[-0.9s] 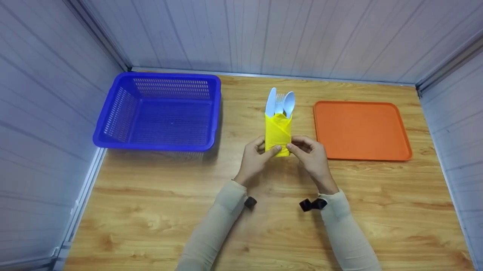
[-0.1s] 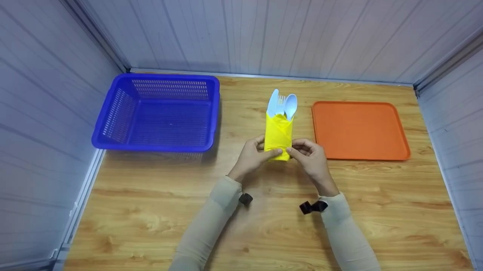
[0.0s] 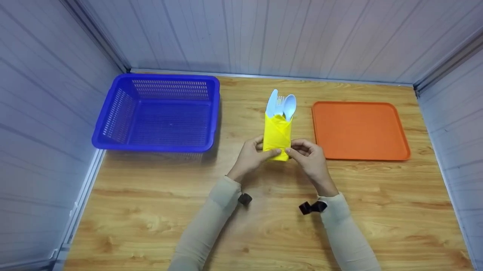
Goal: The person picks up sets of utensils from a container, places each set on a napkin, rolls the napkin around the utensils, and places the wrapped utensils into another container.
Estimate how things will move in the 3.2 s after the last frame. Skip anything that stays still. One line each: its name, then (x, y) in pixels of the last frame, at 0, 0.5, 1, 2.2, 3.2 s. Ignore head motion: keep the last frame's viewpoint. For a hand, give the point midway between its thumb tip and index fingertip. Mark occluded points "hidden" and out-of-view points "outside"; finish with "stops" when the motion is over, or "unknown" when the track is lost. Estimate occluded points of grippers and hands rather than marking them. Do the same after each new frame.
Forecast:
yellow napkin-wrapped utensil set: (278, 129) (275, 127) (222, 97) (198, 120) (199, 122)
left hand: (277, 142) (273, 141) (221, 115) (191, 130) (190, 129)
right hand: (285, 146) (281, 145) (283, 144) (287, 154) (285, 156)

